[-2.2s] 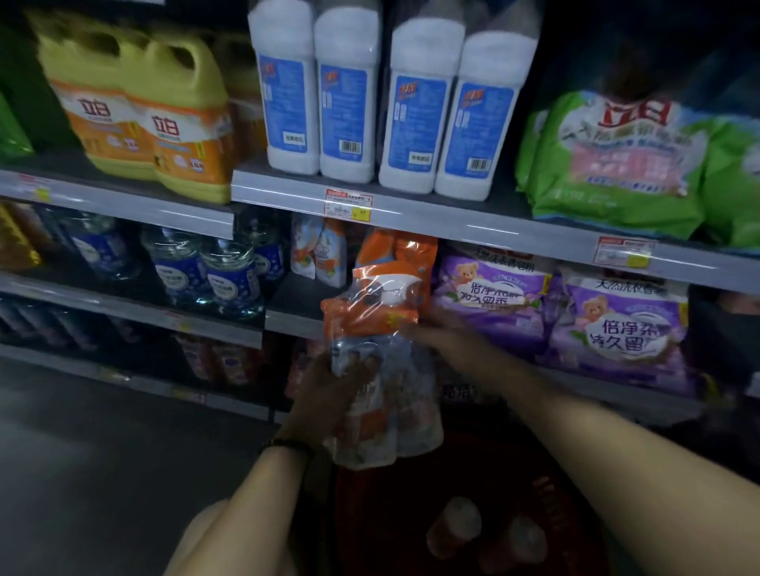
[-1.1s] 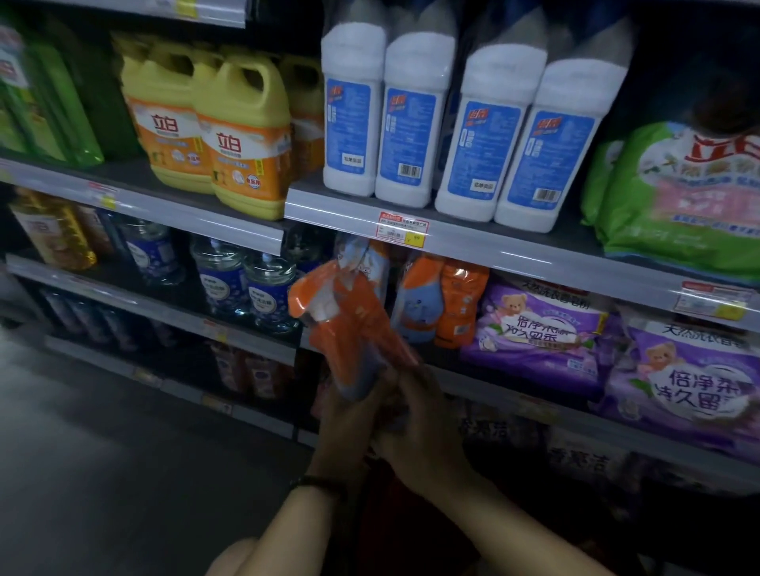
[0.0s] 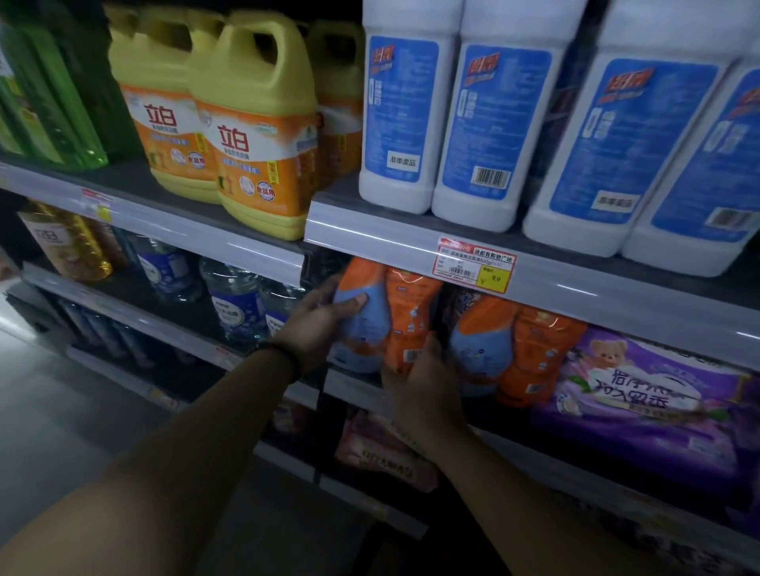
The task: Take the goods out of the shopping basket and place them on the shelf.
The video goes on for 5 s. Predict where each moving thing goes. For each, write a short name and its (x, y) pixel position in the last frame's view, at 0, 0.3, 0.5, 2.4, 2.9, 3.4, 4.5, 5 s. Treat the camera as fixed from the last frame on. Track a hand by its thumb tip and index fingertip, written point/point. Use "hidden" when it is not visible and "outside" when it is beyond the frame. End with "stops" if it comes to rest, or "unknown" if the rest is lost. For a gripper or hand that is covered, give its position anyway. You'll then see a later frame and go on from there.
left hand: (363, 303)/(364, 287) (362, 310)/(366, 292) (359, 326)/(357, 301) outside outside outside unknown
right hand: (386, 355)/(415, 332) (394, 376)/(406, 349) (395, 384)/(402, 345) unknown

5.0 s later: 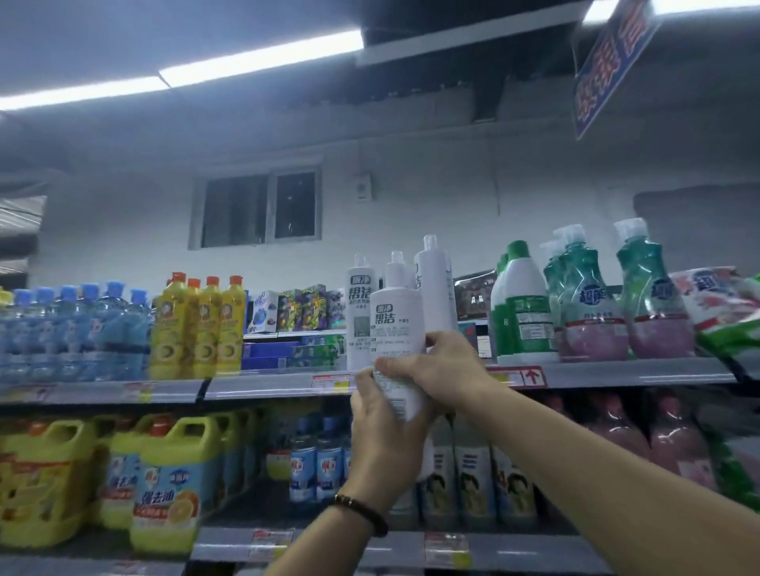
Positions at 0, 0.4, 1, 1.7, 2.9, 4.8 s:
tall white cleaner bottle: (399, 350) (343, 311) (337, 293) (365, 287) (363, 308) hidden
left hand: (446, 397)/(388, 368) (367, 325)/(343, 318) (382, 313)/(345, 309) (393, 306)/(360, 287) (365, 347)/(345, 320) outside
right hand: (373, 366)/(390, 355) (352, 325)/(357, 330) (322, 364)/(355, 335) (352, 337)/(379, 312) (366, 353)/(378, 337) outside

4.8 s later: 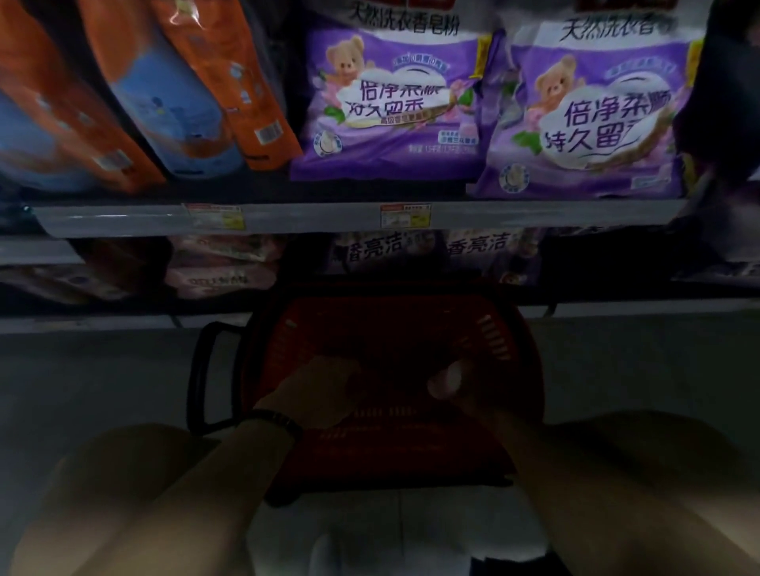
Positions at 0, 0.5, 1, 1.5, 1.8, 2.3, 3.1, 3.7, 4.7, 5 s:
tall white cleaner bottle: (446, 382) (411, 379) (382, 243) hidden hidden hidden hidden hidden hidden hidden
left hand: (364, 380)/(362, 376) (381, 410)/(370, 362) (437, 375)/(388, 235) unknown
right hand: (434, 392)/(445, 352) (411, 386)/(432, 343) unknown

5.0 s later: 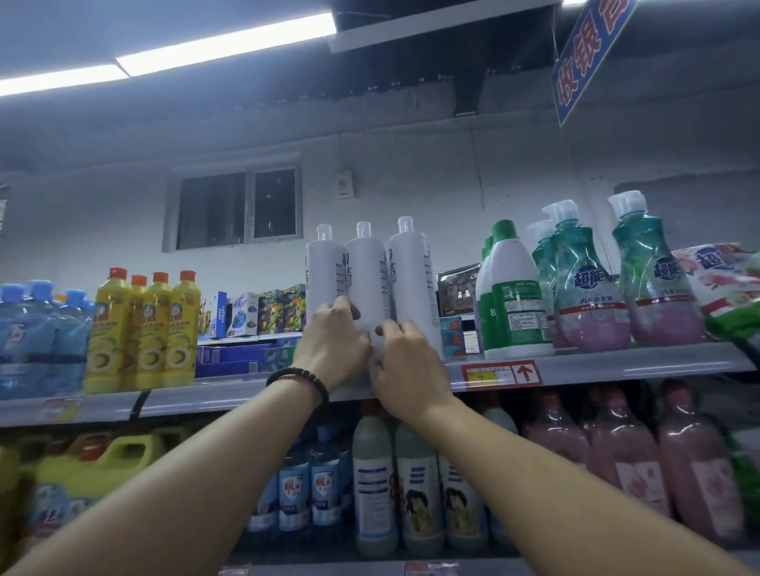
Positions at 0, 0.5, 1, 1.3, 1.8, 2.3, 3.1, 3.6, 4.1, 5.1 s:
left hand: (361, 330)/(355, 315) (363, 512)/(361, 499) outside outside outside outside outside outside outside outside
right hand: (374, 351)/(378, 328) (417, 465)/(423, 446) outside outside outside outside outside outside outside outside

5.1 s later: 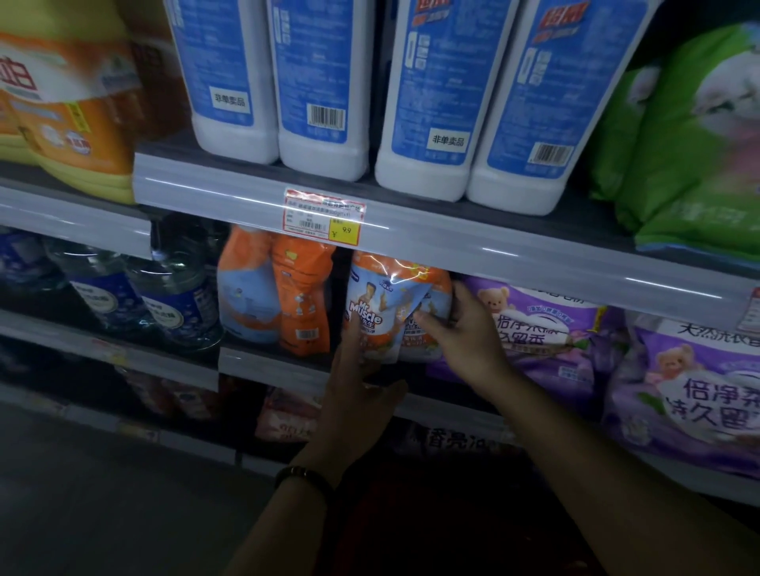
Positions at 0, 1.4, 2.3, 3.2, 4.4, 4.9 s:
orange and blue cleaner bundle pack: (275, 289) (246, 294) (98, 306) (202, 311) (259, 272) (259, 272)
left hand: (399, 382)/(362, 310) (312, 364)/(243, 302) (235, 352)/(203, 326) (231, 309)/(235, 283) (294, 338)/(287, 326) (493, 195)/(469, 85)
right hand: (412, 312)/(427, 283) (261, 316)/(284, 300) (161, 369)/(193, 307) (250, 265)/(283, 266) (332, 319)/(334, 290) (545, 110)/(611, 80)

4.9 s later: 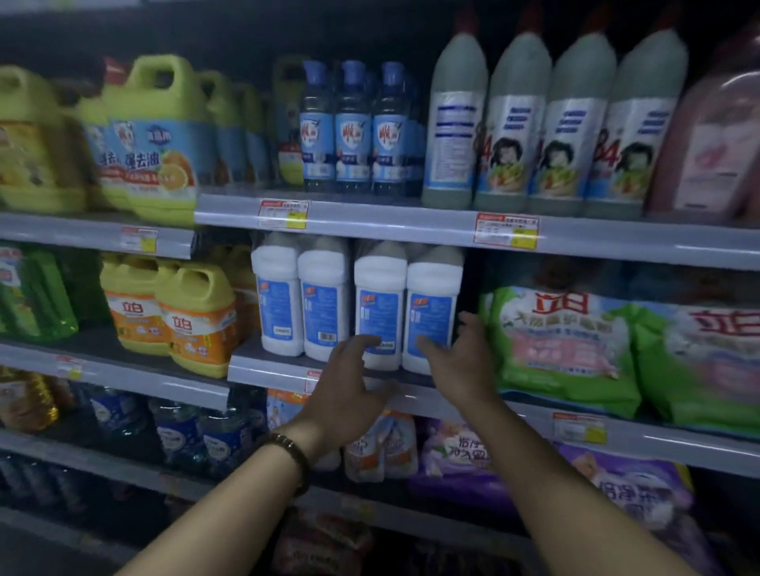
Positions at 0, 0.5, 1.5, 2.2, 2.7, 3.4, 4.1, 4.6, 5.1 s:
twin pack of white bottles with blue labels: (406, 311) (406, 314) (395, 342) (426, 354) (420, 322) (408, 312) stops
twin pack of white bottles with blue labels: (300, 299) (300, 299) (300, 299) (300, 299) (300, 299) (300, 299) (300, 299) (300, 302) (277, 314)
left hand: (393, 380)/(382, 333) (374, 363)/(359, 331) (477, 390)/(417, 374) (413, 362)/(407, 349) (396, 335)/(382, 310) (383, 329)/(369, 307) (308, 343)/(287, 325) (296, 310)/(288, 296) (261, 311)/(264, 304)
right hand: (420, 335)/(454, 315) (407, 322)/(431, 314) (400, 412)/(414, 395) (451, 358)/(453, 340) (440, 322)/(449, 305) (427, 324)/(441, 305) (365, 350)/(384, 327) (301, 340)/(323, 307) (286, 345)/(313, 310)

